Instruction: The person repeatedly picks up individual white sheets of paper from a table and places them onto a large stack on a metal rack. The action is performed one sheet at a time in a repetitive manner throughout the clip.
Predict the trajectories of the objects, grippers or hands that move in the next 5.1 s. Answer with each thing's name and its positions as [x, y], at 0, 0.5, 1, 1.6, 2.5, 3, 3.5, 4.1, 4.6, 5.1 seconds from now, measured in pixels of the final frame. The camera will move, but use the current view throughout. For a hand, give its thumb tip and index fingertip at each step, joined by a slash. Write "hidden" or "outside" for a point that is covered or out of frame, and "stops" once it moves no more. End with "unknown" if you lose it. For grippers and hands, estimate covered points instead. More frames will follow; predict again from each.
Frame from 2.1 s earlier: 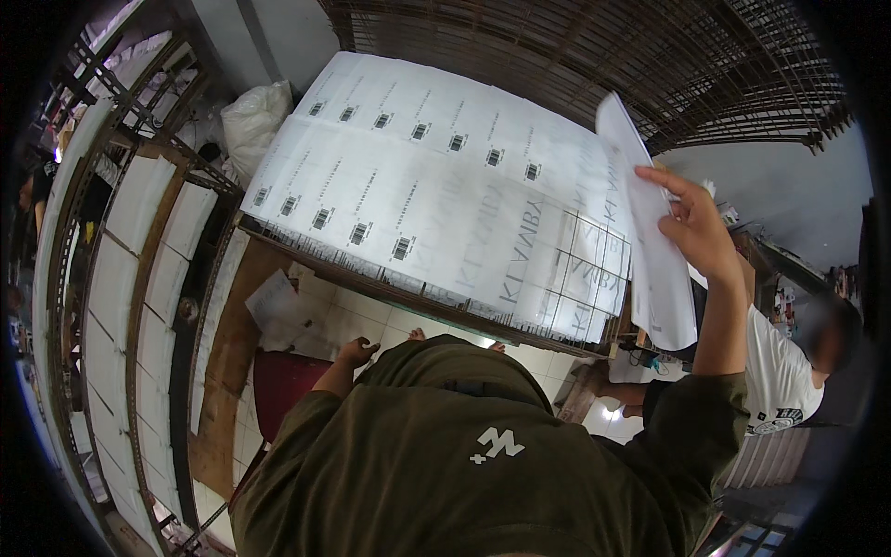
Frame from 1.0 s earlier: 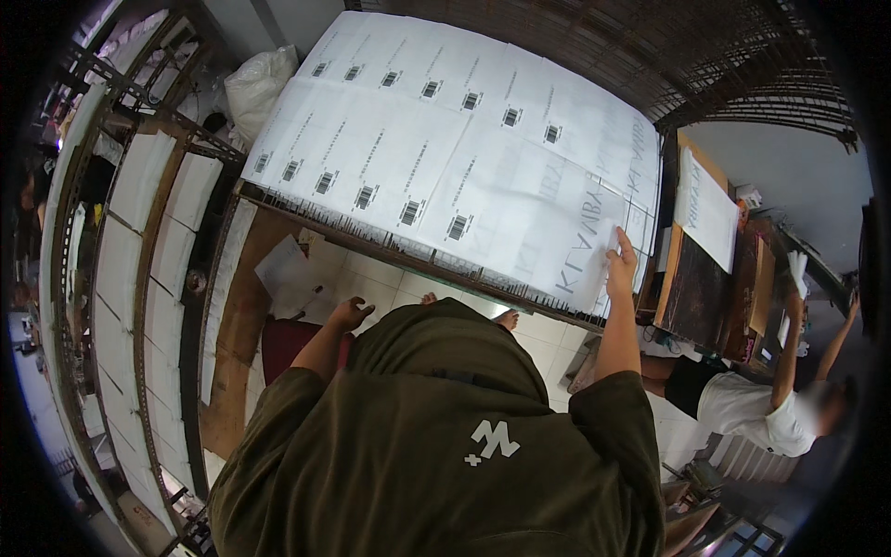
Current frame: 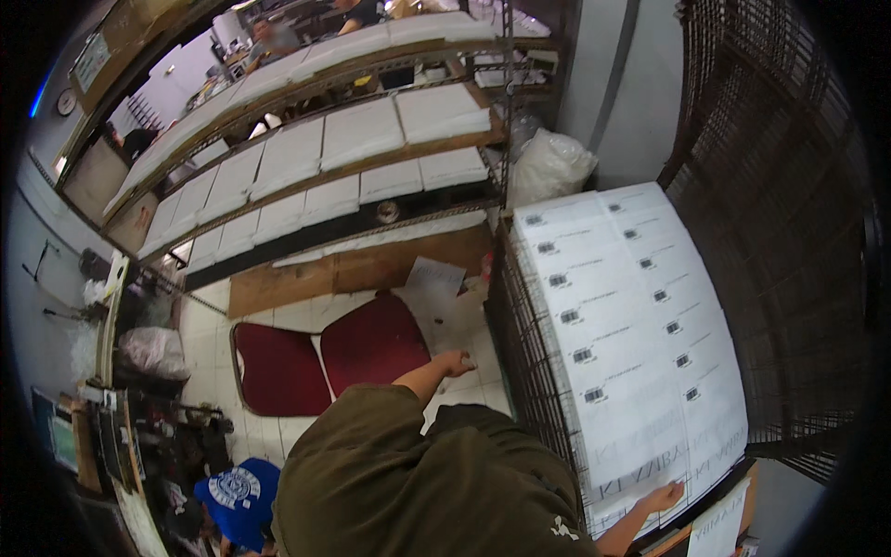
left hand: [476, 370]/[465, 358] [473, 426]/[458, 412] [483, 416]/[467, 399] [487, 377]/[484, 359] [512, 465]/[499, 455] [502, 462]/[495, 448] [490, 416]/[484, 403] [490, 444]/[484, 440] [533, 479]/[528, 472] [513, 462]/[511, 458]
right hand: [674, 485]/[680, 483] [686, 507]/[695, 511] [664, 515]/[673, 520] [630, 522]/[647, 528] [615, 535]/[642, 532] [611, 528]/[640, 533] [618, 537]/[643, 542] [605, 549]/[630, 546] [609, 546]/[634, 539] [619, 548]/[640, 550]

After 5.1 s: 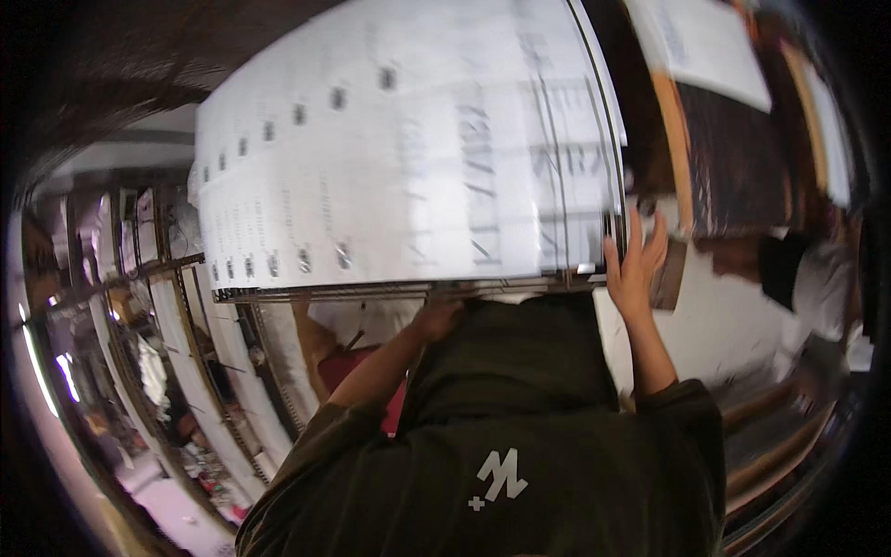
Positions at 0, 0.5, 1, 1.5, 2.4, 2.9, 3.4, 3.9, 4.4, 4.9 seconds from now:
white printed KLAMBY sheet: hidden hidden hidden [793, 127] [729, 168] [738, 207] [672, 81] [410, 108] [180, 202] [484, 178]
left hand: [464, 314]/[465, 309] [445, 293]/[443, 289] [456, 307]/[453, 305] [427, 320]/[420, 314] [435, 330]/[432, 329] [409, 292]/[409, 292] [420, 292]/[420, 293] [435, 318]/[436, 317] [419, 334]/[418, 333] [394, 347]/[391, 344]
right hand: [615, 241]/[637, 209] [637, 228]/[656, 202] [609, 250]/[633, 214] [732, 231]/[711, 196] [729, 190]/[717, 174] [740, 180]/[750, 186] outside [198, 89]/[207, 75] unknown

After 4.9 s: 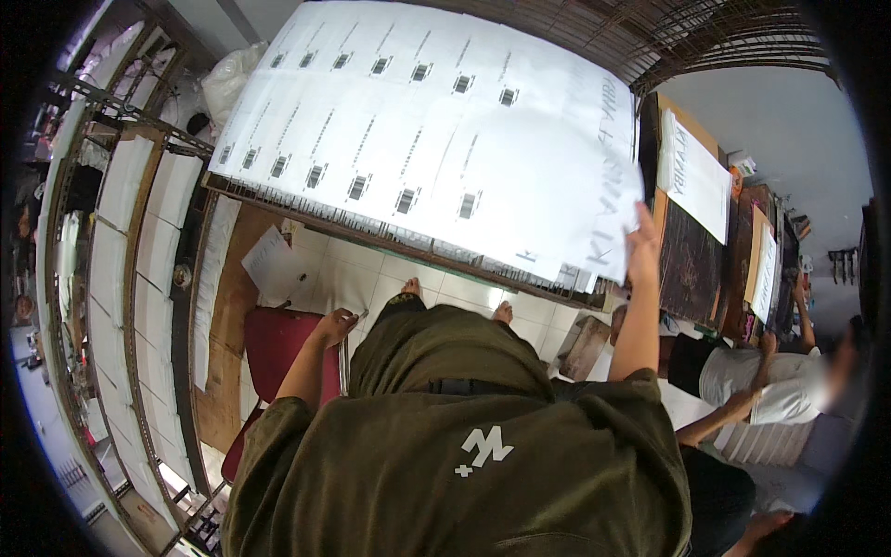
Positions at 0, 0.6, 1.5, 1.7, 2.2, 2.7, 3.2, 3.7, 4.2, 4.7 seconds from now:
white printed KLAMBY sheet: [550, 195] [525, 202] [528, 210] stops
white printed KLAMBY sheet: hidden hidden hidden [776, 258] [776, 258] [712, 249] [710, 222] [666, 167] [686, 86] [620, 135]
left hand: [359, 319]/[351, 317] [367, 319]/[357, 310] [343, 306]/[348, 285] [445, 302]/[457, 281] [549, 327]/[560, 306] [559, 317]/[567, 297] [600, 259]/[600, 233] [647, 103]/[636, 106] [696, 30]/[680, 15] [534, 157]/[526, 129]
right hand: [630, 239]/[637, 203] [603, 242]/[613, 212] [630, 245]/[646, 228] [675, 265]/[682, 261] [707, 324]/[704, 300] [683, 289]/[681, 288] [790, 256]/[784, 250] [790, 217]/[783, 204] [783, 127]/[781, 116] [625, 211]/[634, 201]

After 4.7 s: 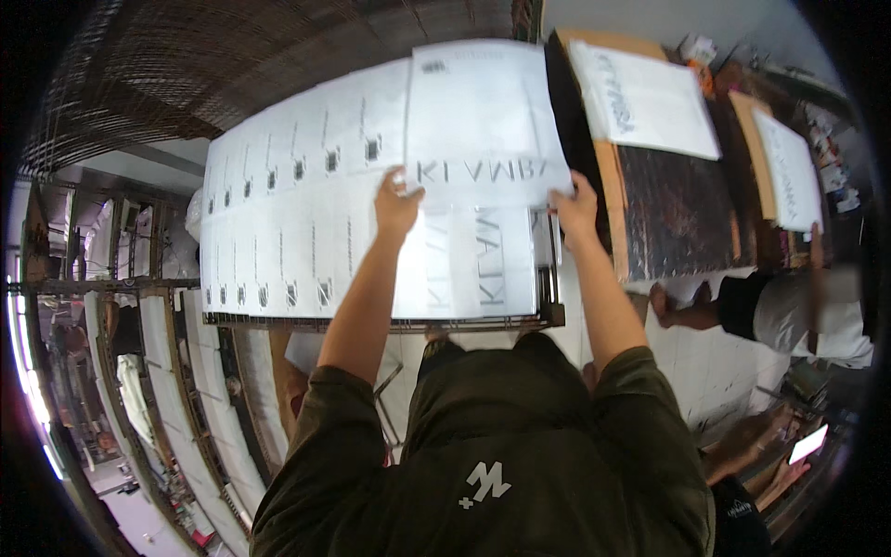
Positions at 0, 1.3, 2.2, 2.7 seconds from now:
left hand: [421, 193]/[401, 170] [414, 190]/[399, 170] [382, 396]/[375, 394] [364, 368]/[361, 365]
right hand: [555, 192]/[564, 173] [568, 184]/[572, 170] [529, 251]/[528, 245] [637, 273]/[644, 269]

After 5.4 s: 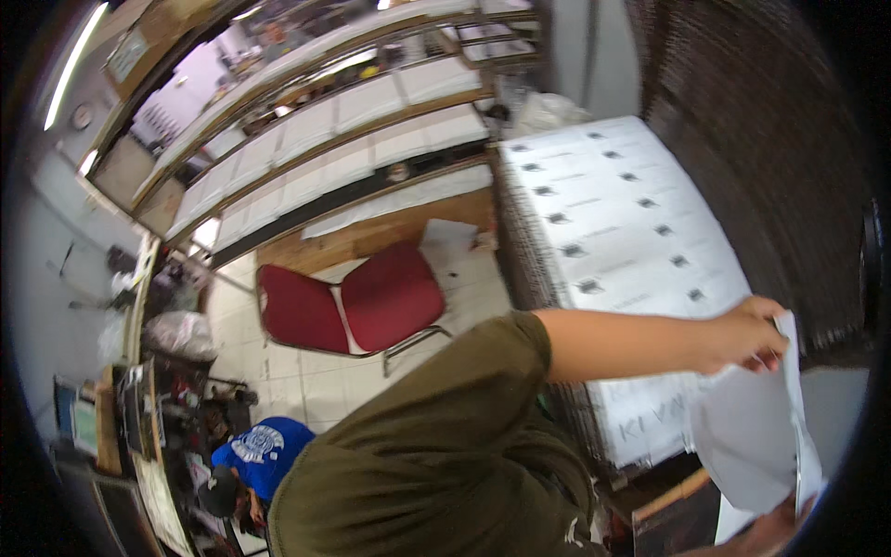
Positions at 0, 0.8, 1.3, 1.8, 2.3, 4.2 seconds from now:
white printed KLAMBY sheet: [759, 425] [771, 384] [691, 381] stops
left hand: [787, 346]/[779, 314] [746, 313]/[764, 296] [644, 360]/[657, 352] [638, 354]/[648, 343] [644, 335]/[658, 314] [785, 103]/[773, 74]

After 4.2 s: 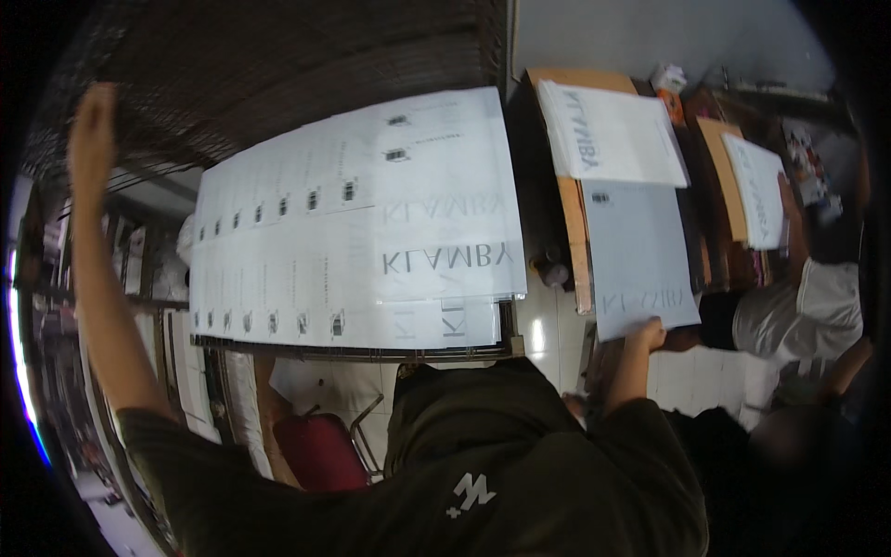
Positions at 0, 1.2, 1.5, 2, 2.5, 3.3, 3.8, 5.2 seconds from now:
white printed KLAMBY sheet: [640, 258] [112, 307] [97, 304] [156, 234] [219, 201] [223, 201] stops
white printed KLAMBY sheet: hidden hidden hidden hidden hidden hidden [535, 155] [345, 173]
hinged wire drying rack tray: [299, 91] [339, 241] [323, 249] stops
left hand: [117, 103]/[107, 94] [333, 397]/[320, 364] [273, 393]/[266, 373] [319, 449]/[315, 442] [329, 474]/[324, 472] [311, 453]/[308, 449] [328, 426]/[327, 422] [339, 397]/[335, 392]
right hand: [654, 309]/[655, 309] [120, 214]/[124, 189] [75, 269]/[78, 251] [177, 175]/[171, 158] [258, 183]/[259, 162] [271, 177]/[276, 155] [346, 197]/[354, 174] [431, 104]/[412, 50]

